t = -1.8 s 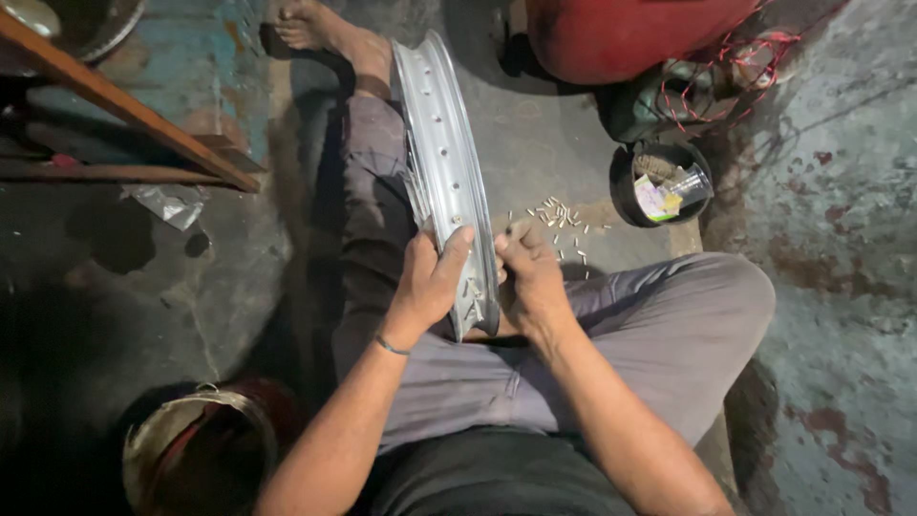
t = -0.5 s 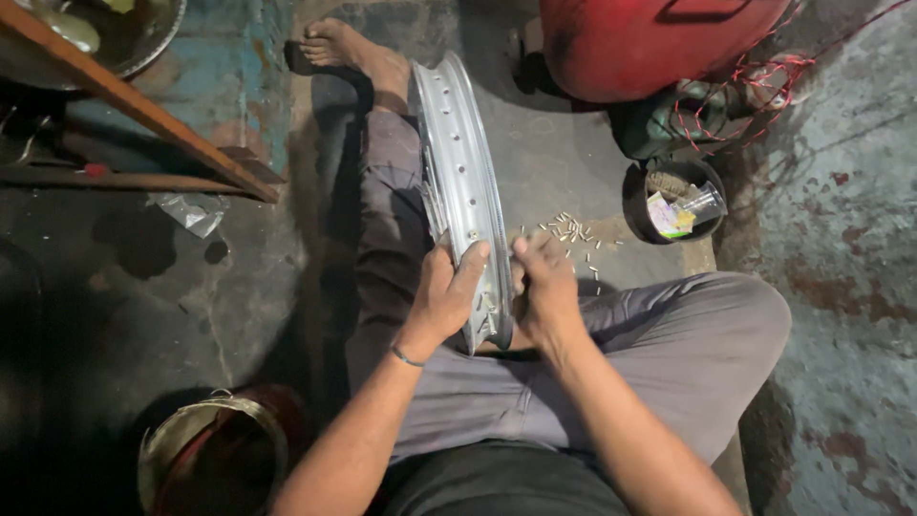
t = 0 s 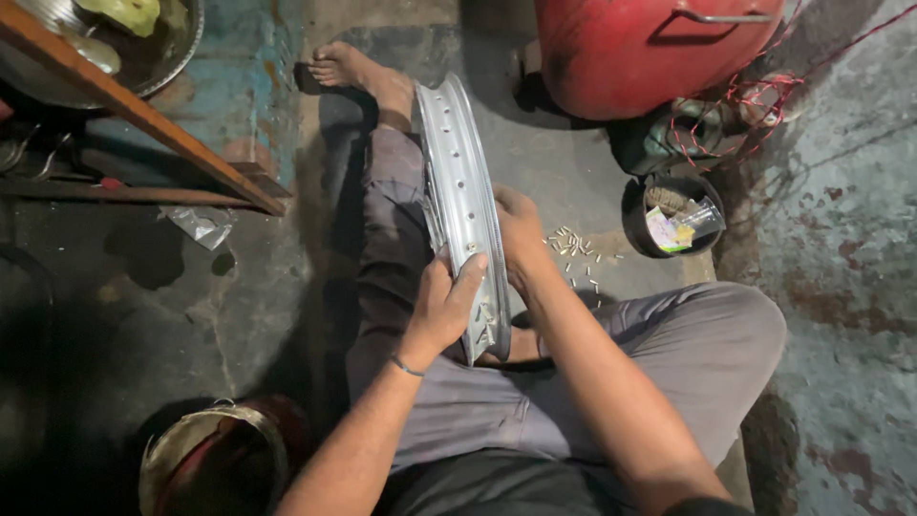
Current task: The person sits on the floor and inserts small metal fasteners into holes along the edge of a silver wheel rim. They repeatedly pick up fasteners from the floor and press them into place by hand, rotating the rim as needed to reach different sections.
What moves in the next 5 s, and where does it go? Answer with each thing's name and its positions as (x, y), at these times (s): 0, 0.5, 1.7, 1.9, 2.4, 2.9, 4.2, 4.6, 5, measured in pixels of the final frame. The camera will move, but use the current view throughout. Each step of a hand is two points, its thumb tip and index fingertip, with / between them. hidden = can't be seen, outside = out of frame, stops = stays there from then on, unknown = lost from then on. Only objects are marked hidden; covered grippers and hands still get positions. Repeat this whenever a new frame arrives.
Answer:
right hand: (484, 200)/(476, 201) (468, 190)/(458, 189) (479, 203)/(476, 194) (463, 204)/(453, 195) (517, 253)/(525, 248) (493, 218)/(488, 212) (499, 223)/(499, 225) (471, 202)/(465, 199) (514, 243)/(516, 240)

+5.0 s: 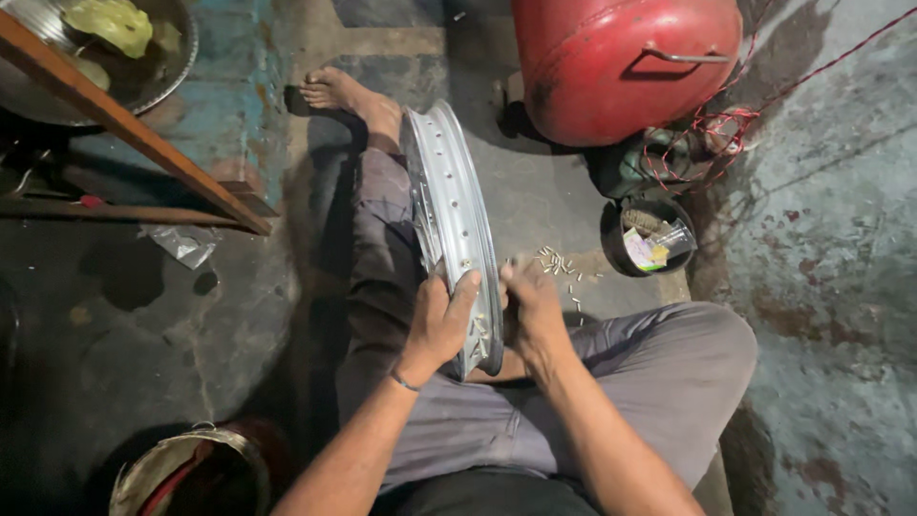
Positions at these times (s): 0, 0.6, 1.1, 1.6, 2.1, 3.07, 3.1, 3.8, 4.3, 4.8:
thin metal spoke: hidden hidden hidden hidden hidden hidden hidden (417, 278) (423, 318) hidden
left hand: (477, 277)/(488, 273) (475, 275)/(480, 264) (475, 274)/(477, 264) (476, 273)/(475, 280) (475, 274)/(472, 269) (477, 278)/(485, 263) (478, 278)/(485, 261) (410, 280)/(415, 277) (424, 337)/(428, 326) (434, 261)/(438, 263)
right hand: (503, 262)/(505, 259) (500, 269)/(507, 273) (497, 258)/(496, 253) (474, 225)/(465, 221) (464, 218)/(453, 218) (511, 253)/(512, 254) (506, 242)/(504, 244) (454, 242)/(442, 243) (502, 249)/(494, 252) (547, 285)/(529, 294)

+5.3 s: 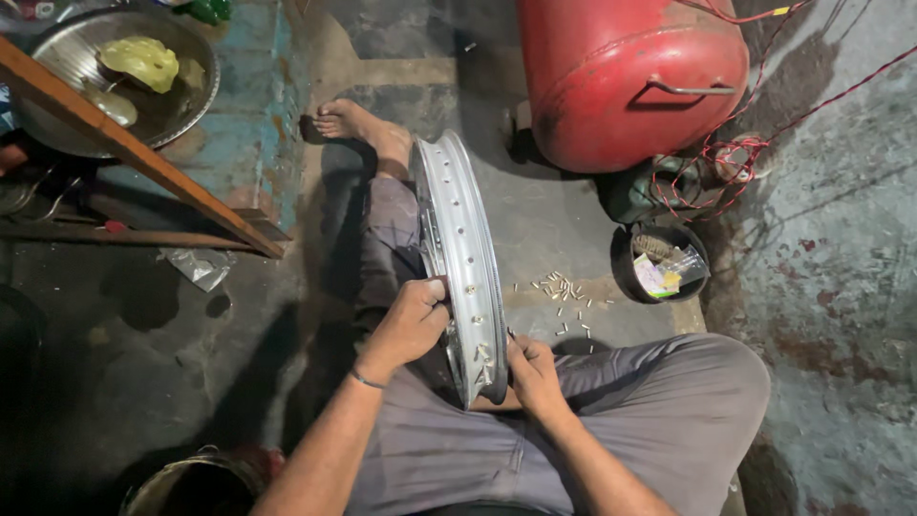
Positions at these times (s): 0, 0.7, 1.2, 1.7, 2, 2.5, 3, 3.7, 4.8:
silver wheel rim: (461, 265) (460, 261) (474, 265) (471, 267) (470, 269) (471, 269) (472, 269) (479, 265) (482, 235)
left hand: (444, 307)/(467, 296) (439, 317)/(457, 303) (459, 312)/(481, 295) (474, 312)/(486, 295) (466, 311)/(488, 292) (457, 312)/(478, 297) (457, 314)/(483, 294) (458, 317)/(473, 303) (496, 207)/(486, 203)
right hand: (509, 339)/(504, 363) (502, 355)/(517, 365) (508, 283)/(540, 293) (498, 291)/(500, 249) (498, 290)/(496, 249) (494, 299)/(489, 263) (492, 298)/(489, 265) (558, 268)/(562, 269) (528, 281)/(535, 293)

